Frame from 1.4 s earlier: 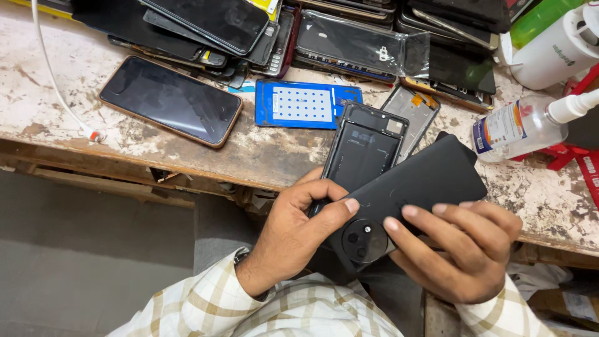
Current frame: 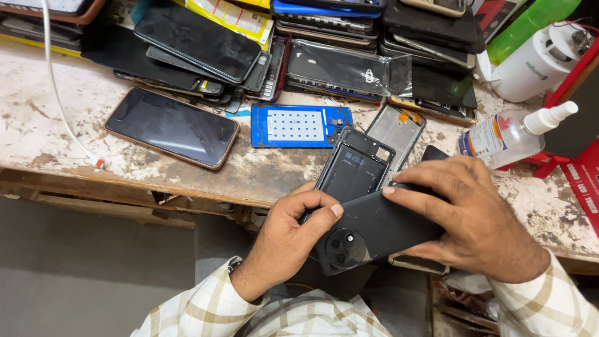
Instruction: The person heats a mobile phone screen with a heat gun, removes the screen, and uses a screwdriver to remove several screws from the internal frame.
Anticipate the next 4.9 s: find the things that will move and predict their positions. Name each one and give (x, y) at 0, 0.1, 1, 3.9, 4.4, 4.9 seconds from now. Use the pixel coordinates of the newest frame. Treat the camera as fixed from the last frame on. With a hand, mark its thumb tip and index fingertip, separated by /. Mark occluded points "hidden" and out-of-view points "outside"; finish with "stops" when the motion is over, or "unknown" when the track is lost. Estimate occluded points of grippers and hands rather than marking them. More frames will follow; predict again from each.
opened black phone with exposed battery: (346, 185) (346, 181) (280, 167) (313, 133) (286, 130) (273, 125)
black phone back cover with round camera ring: (388, 225) (385, 216) (367, 133) stops
left hand: (337, 211)/(338, 218) (326, 199)/(334, 214) (276, 187)/(241, 134) (305, 149)/(287, 111) (274, 139)/(268, 100) (260, 140)/(247, 102)
right hand: (401, 254)/(392, 193) (397, 249)/(394, 189) (365, 158)/(385, 116) unknown

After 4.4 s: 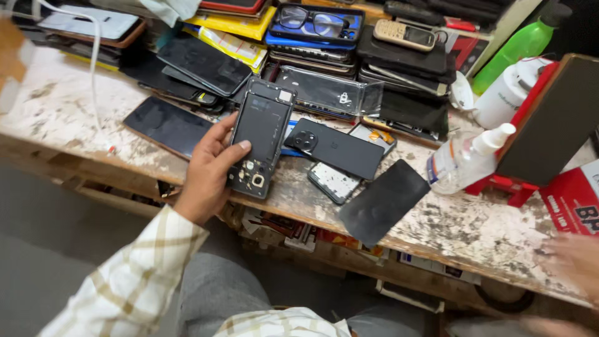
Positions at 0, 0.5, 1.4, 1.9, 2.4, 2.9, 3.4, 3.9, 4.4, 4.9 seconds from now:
opened black phone with exposed battery: (259, 139) (248, 134) (272, 148) (255, 153) (212, 135) (205, 137) (191, 130) (183, 124) stops
black phone back cover with round camera ring: (335, 149) (335, 149) (335, 149) (335, 149) (334, 150) (338, 153) (304, 158) (268, 173) (274, 173) (279, 172)
left hand: (245, 145)/(247, 113) (234, 144)/(232, 114) (254, 158)/(259, 130) (239, 158)/(247, 131) (200, 141)/(206, 111) (188, 144)/(197, 114) (174, 140)/(182, 107) (164, 134)/(173, 103) stops

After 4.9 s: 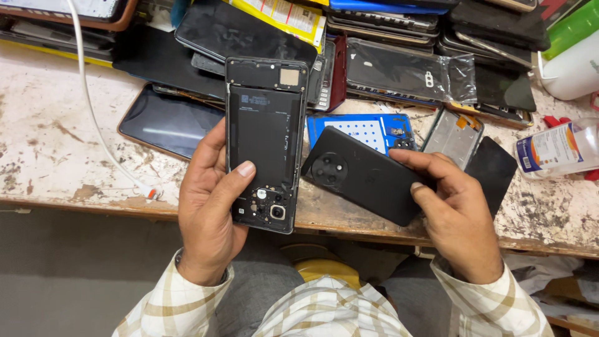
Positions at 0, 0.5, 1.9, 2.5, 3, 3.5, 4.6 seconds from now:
opened black phone with exposed battery: (264, 145) (261, 144) (265, 143) (275, 138) (275, 137) (275, 137) (293, 152)
black phone back cover with round camera ring: (367, 176) (369, 176) (363, 181) (342, 184) (335, 180) (336, 179) (353, 189)
left hand: (248, 167)/(237, 115) (247, 167)/(235, 115) (248, 165)/(237, 114) (251, 164)/(241, 112) (249, 164)/(240, 113) (249, 165)/(241, 114) (271, 170)/(267, 119)
right hand: (414, 189)/(394, 157) (422, 190)/(405, 156) (406, 189)/(395, 165) (343, 224)/(352, 182) (336, 211)/(328, 186) (346, 213)/(366, 169) (391, 196)/(391, 169)

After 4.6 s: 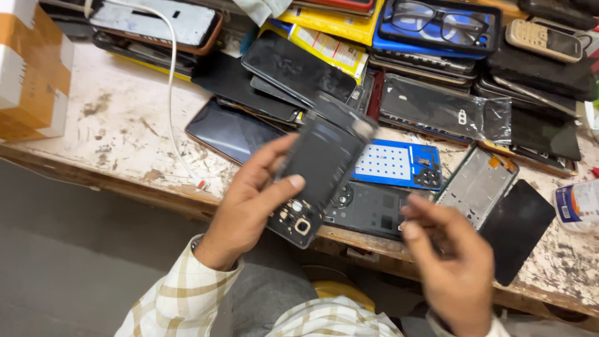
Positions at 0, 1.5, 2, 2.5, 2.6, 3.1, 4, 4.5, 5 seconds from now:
opened black phone with exposed battery: (320, 168) hidden hidden (293, 131) (292, 133) (314, 189) (347, 222) (347, 227) (350, 230)
silver precision screwdriver: hidden hidden hidden outside outside outside (431, 219) (419, 217) (440, 216)
right hand: (409, 223)/(412, 198) outside outside outside outside (566, 11)/outside (429, 231)/(447, 219) (413, 226)/(425, 207) (423, 226)/(437, 187)

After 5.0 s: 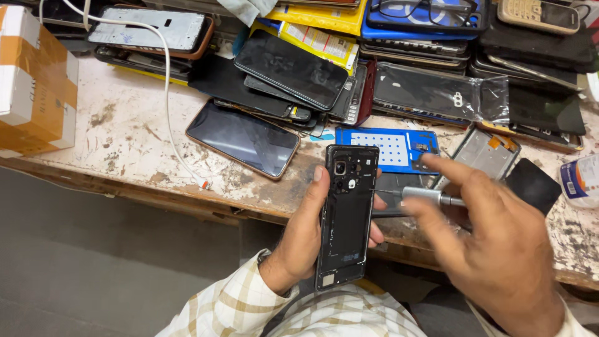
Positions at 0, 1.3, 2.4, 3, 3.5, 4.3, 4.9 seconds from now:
opened black phone with exposed battery: (347, 217) (363, 228) (361, 224) (362, 223) (361, 222) (358, 212) (361, 217)
silver precision screwdriver: (431, 197) (419, 202) (406, 209) (413, 206) (416, 202) (409, 192) (411, 192)
left hand: (315, 169)/(376, 175) (334, 169)/(400, 199) (332, 170)/(395, 197) (334, 167)/(398, 205) (332, 165)/(395, 207) (325, 160)/(389, 182) (329, 161)/(395, 196)
right hand: (415, 208)/(426, 169) (418, 213)/(422, 195) (410, 220)/(410, 195) (409, 220)/(416, 192) (407, 213)/(427, 190) (407, 209)/(416, 177) (411, 197)/(411, 167)

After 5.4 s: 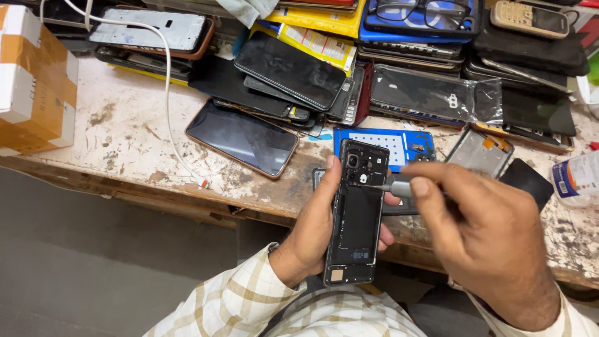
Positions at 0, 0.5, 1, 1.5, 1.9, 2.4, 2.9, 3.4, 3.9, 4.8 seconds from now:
opened black phone with exposed battery: (358, 213) (354, 213) (363, 232) (363, 221) stops
silver precision screwdriver: (404, 189) (409, 191) (404, 200) (410, 204) (387, 202) (387, 202) (392, 199) (411, 200) (410, 195) (388, 195)
left hand: (327, 159)/(387, 182) (321, 159)/(384, 188) (332, 175)/(395, 203) (327, 165)/(398, 184) (332, 169)/(399, 201) (334, 174)/(395, 209) (336, 171)/(397, 210) (338, 169)/(399, 211) (334, 165)/(400, 209) (333, 170)/(393, 211)
right hand: (411, 192)/(412, 166) (421, 203)/(420, 186) (412, 211)/(412, 197) (419, 217)/(422, 200) (394, 216)/(399, 198) (396, 225)/(400, 199) (401, 220)/(404, 182) (409, 212)/(415, 186) (424, 215)/(418, 198) (397, 217)/(396, 196)

